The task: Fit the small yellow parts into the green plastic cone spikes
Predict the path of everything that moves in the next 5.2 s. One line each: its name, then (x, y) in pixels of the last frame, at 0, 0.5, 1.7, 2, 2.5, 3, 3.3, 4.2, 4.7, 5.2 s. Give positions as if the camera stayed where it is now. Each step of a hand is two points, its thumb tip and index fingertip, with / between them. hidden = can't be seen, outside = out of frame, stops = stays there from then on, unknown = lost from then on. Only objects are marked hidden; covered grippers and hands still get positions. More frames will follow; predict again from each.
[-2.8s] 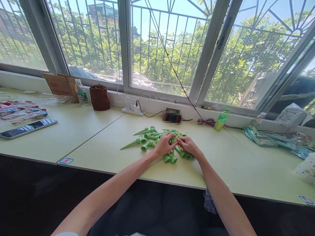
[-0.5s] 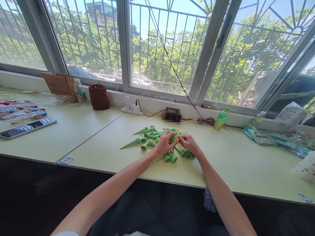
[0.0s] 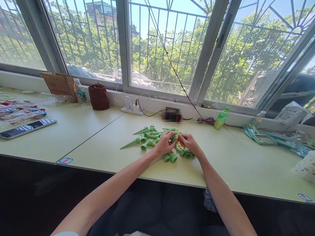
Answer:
green plastic cone spike: (174, 138) (172, 140) (173, 145) (174, 146) (174, 148) (176, 153) stops
left hand: (176, 142)/(177, 136) (176, 142)/(176, 135) (177, 144)/(177, 140) (179, 145)/(178, 141) (179, 146)/(178, 143) (171, 138)/(172, 137) (172, 140)/(172, 140) (172, 140)/(172, 140) (173, 136)/(172, 138) (173, 134)/(172, 137)
right hand: (178, 135)/(179, 142) (178, 136)/(179, 143) (180, 139)/(179, 139) (179, 143)/(177, 142) (180, 143)/(176, 143) (181, 138)/(179, 139) (180, 140)/(178, 139) (181, 140)/(177, 140) (180, 143)/(176, 142) (180, 145)/(175, 141)

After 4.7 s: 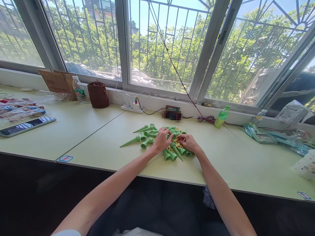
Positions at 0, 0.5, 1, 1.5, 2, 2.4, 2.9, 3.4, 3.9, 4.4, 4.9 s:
green plastic cone spike: (169, 136) (168, 135) (168, 134) (169, 135) (173, 135) stops
left hand: (173, 134)/(172, 136) (173, 132)/(172, 135) (173, 130)/(171, 133) (172, 128)/(169, 131) (177, 134)/(174, 134) (178, 139)/(174, 135) (179, 141)/(176, 134) (180, 142)/(176, 134) (179, 140)/(175, 134) stops
right hand: (180, 141)/(176, 140) (180, 143)/(175, 140) (180, 143)/(175, 141) (179, 137)/(177, 135) (180, 133)/(180, 131) (181, 132)/(181, 131) (180, 133)/(181, 131) (180, 133)/(181, 131) (179, 133)/(180, 132) stops

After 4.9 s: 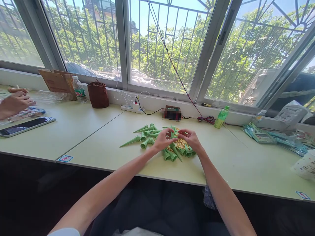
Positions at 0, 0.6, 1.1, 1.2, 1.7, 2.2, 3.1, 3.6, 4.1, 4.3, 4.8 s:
right hand: (179, 135)/(178, 133) (178, 137)/(176, 134) (177, 137)/(176, 135) (177, 137)/(176, 135) (177, 137)/(176, 136) (177, 135)/(177, 139) (177, 135)/(177, 136) (176, 138)/(176, 134) (176, 137)/(176, 136) (177, 136)/(177, 139) (177, 134)/(182, 142)

